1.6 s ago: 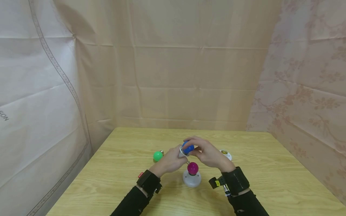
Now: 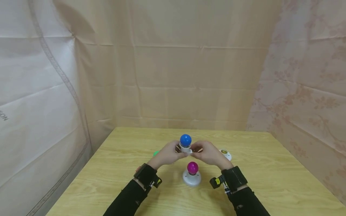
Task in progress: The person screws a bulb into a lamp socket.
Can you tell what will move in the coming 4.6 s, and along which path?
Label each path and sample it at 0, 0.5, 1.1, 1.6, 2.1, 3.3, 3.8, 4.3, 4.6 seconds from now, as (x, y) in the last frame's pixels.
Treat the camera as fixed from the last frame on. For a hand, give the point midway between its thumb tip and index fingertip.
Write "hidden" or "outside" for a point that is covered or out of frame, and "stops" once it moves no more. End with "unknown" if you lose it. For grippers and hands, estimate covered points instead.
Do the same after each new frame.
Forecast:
blue bulb: (185, 140) (187, 140) (187, 147) stops
white plug-in lamp socket: (185, 149) (187, 148) (187, 155) (188, 157) stops
white angled lamp socket with round base: (226, 155) (226, 155) (226, 155) (226, 155) (226, 155) (226, 155) (222, 155) (221, 156) (215, 155)
left hand: (188, 152) (189, 151) (187, 158) (188, 160) (188, 160) (189, 160) (188, 160) (185, 160) (183, 159)
right hand: (189, 152) (192, 150) (191, 157) (193, 159) (194, 158) (217, 145) (225, 158) (223, 158) (218, 158)

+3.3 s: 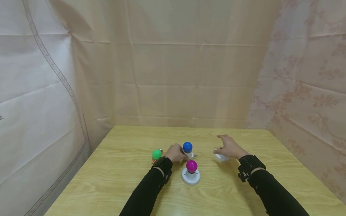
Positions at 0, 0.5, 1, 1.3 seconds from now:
white angled lamp socket with round base: (222, 156) (221, 154) (220, 154) (215, 153)
right hand: (216, 144) (224, 156) (222, 157) (217, 156)

